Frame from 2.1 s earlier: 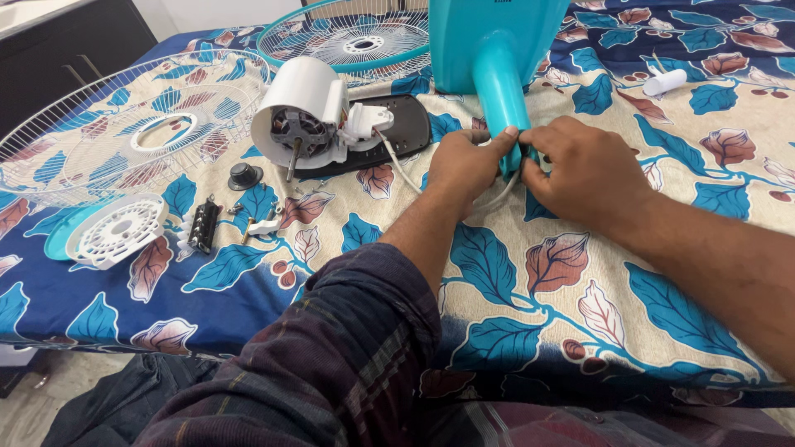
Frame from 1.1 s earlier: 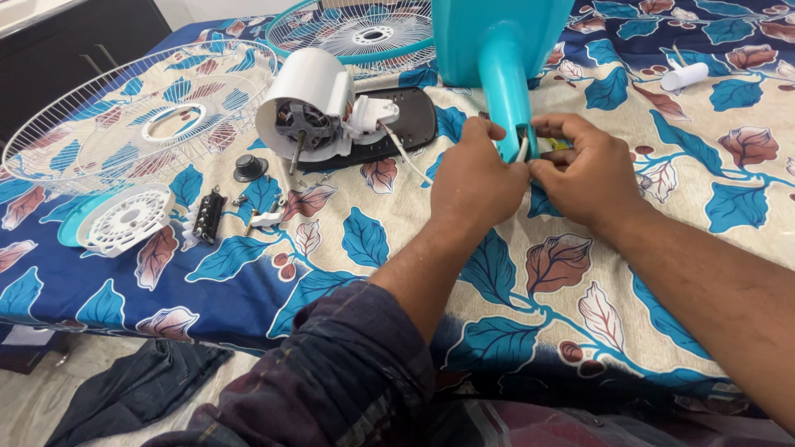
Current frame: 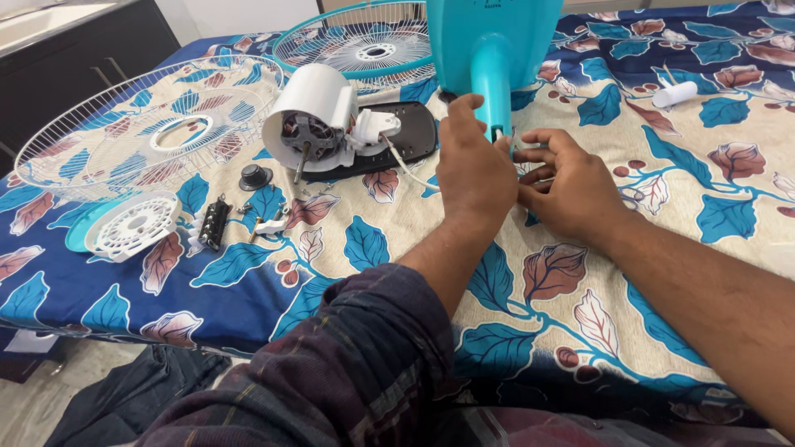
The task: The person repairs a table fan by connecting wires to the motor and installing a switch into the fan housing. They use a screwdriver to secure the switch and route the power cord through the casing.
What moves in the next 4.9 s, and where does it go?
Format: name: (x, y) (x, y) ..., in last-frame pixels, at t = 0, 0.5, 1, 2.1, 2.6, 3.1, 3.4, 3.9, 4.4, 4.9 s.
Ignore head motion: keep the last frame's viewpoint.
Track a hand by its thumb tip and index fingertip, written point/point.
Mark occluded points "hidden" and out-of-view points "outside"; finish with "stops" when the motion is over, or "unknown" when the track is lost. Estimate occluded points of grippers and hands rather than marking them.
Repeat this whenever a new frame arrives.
teal fan base with neck: (491, 52) (488, 55) (497, 59) (535, 47) (634, 67) (644, 65) (645, 65) (595, 68) (553, 67) (536, 70)
white fan motor: (316, 120) (316, 120) (316, 120) (316, 120) (316, 120) (316, 120) (316, 120) (316, 120) (316, 120) (315, 102)
white motor cord: (415, 178) (410, 180) (402, 177) (468, 173) (470, 175) (457, 171) (450, 131) (429, 120) (410, 120) (390, 120)
left hand: (503, 141)/(474, 98) (492, 149)/(437, 123) (506, 138)/(443, 101) (460, 193)/(455, 190) (467, 180)/(460, 177) (417, 134)/(397, 154) (432, 137)/(436, 134) (425, 126)/(426, 127) (359, 90)/(351, 83) (336, 121)/(298, 86)
right hand: (509, 191)/(527, 141) (508, 195)/(518, 150) (505, 200)/(513, 162) (503, 87)/(505, 96) (574, 106)/(556, 92) (573, 100)/(552, 92) (580, 80)/(562, 81) (518, 80)/(510, 91) (477, 82)/(474, 92) (463, 75)/(464, 86)

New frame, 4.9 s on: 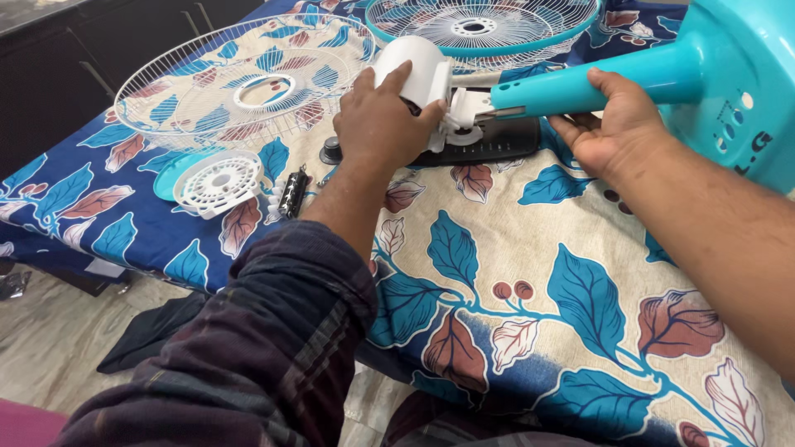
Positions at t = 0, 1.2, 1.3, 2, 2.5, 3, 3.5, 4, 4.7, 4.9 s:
teal fan base with neck: (689, 75) (680, 69) (678, 65) (655, 62) (678, 70) (678, 70) (693, 63) (675, 73) (634, 124) (619, 130)
white fan motor: (415, 81) (409, 82) (409, 80) (408, 78) (406, 77) (399, 73) (392, 95) stops
yellow screwdriver: (734, 222) (734, 222) (734, 222) (734, 222) (734, 222) (734, 222) (736, 221) outside outside outside
left hand: (439, 106)/(403, 60) (437, 103)/(391, 68) (436, 103)/(392, 69) (441, 103)/(393, 68) (440, 97)/(391, 61) (475, 88)/(437, 58) outside/(703, 51) (778, 148)/(698, 56) (626, 204)/(603, 95) (582, 213)/(586, 98)
right hand: (593, 70)/(585, 82) (593, 60)/(584, 70) (594, 54)/(583, 66) (568, 59)/(559, 69) (541, 114)/(546, 112) (767, 142)/outside (730, 233)/(735, 213) outside outside (771, 193)/(794, 161)

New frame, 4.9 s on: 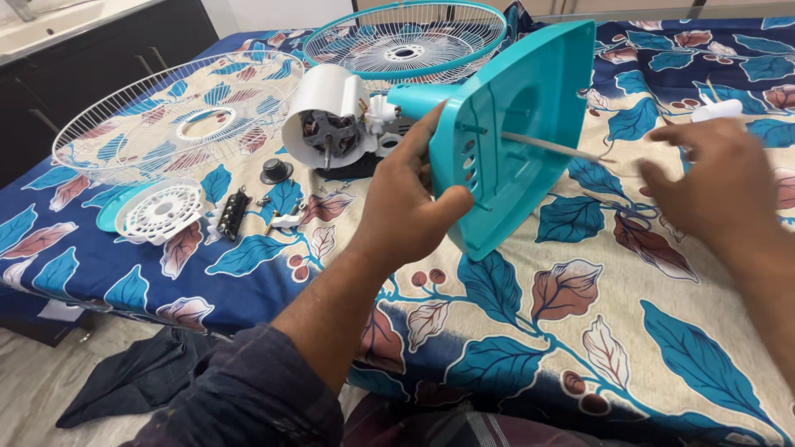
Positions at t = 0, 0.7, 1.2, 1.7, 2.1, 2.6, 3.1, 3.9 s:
teal fan base with neck: (499, 127) (493, 127) (500, 129) (500, 129) (503, 126) (511, 135) (635, 131) (686, 110)
white fan motor: (328, 118) (328, 118) (328, 118) (328, 118) (336, 115) (331, 121) (406, 82) (538, 43)
white motor cord: (556, 148) (528, 166) (516, 177) (526, 188) stops
left hand: (458, 193)/(453, 101) (460, 195)/(457, 133) (500, 251)/(454, 246) (318, 136)/(261, 122) (304, 148)/(304, 138) (290, 133)/(293, 145) (362, 79)/(366, 99) (521, 57)/(525, 55)
right hand: (644, 171)/(658, 143) (545, 194)/(548, 212) (522, 198)/(508, 210) (553, 153)/(578, 160) (571, 82)/(560, 84) (574, 75)/(549, 88) (734, 67)/(704, 77) outside/(785, 103)

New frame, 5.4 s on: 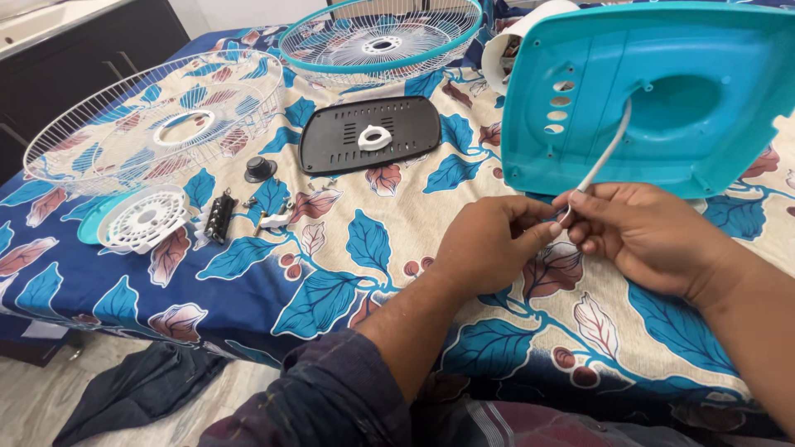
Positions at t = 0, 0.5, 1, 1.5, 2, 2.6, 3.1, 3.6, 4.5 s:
white motor cord: (602, 159) (604, 159) (602, 154) (599, 158) (595, 160) (549, 193) stops
black switch with white buttons: (217, 219) (217, 219) (217, 219) (217, 219) (217, 219) (217, 219) (227, 214) (230, 210) (541, 189)
left hand: (554, 230)/(548, 214) (555, 217)/(543, 210) (535, 205)/(531, 203) (550, 216)/(541, 213) (538, 215)/(534, 214) (344, 177)/(328, 161) (233, 226)/(200, 217) (223, 228)/(209, 226) (557, 222)/(528, 166)
right hand: (585, 192)/(563, 207) (581, 195)/(561, 211) (577, 195)/(554, 203) (572, 200)/(562, 210) (577, 203)/(573, 221) (429, 237)/(439, 216) (387, 242)/(396, 230) (384, 240)/(393, 229) (554, 201)/(537, 195)

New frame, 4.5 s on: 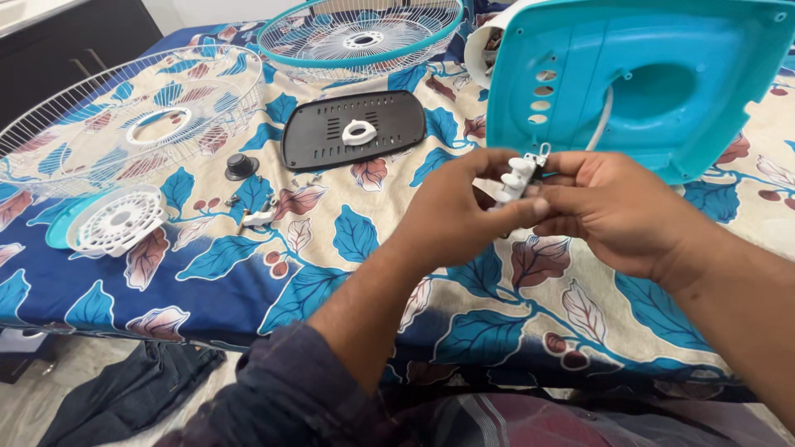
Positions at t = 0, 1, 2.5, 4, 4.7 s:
black switch with white buttons: (519, 178) (508, 177) (540, 98) (550, 107) (545, 99)
left hand: (535, 208)/(506, 154) (494, 171)/(514, 159) (511, 106)/(459, 67) (529, 145)/(488, 94) (514, 123)/(489, 97)
right hand: (532, 188)/(515, 183) (528, 218)/(541, 147) (526, 119)/(553, 98) (556, 125)/(537, 110) (543, 134)/(552, 105)

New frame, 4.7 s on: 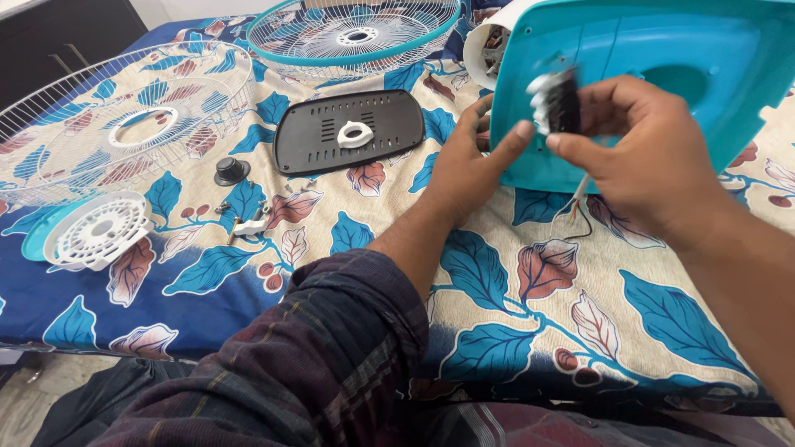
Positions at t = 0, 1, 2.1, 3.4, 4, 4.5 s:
black switch with white buttons: (558, 104) (544, 121) (537, 143) (524, 115) (572, 99) (552, 108)
left hand: (525, 130)/(496, 100) (532, 139)/(506, 119) (515, 115)/(478, 114) (532, 134)/(512, 113) (504, 139)/(472, 92) (538, 161)/(490, 108)
right hand: (557, 142)/(567, 111) (551, 114)/(564, 85) (557, 120)/(557, 105) (548, 128)/(531, 138) (578, 117)/(577, 105) (557, 126)/(562, 118)

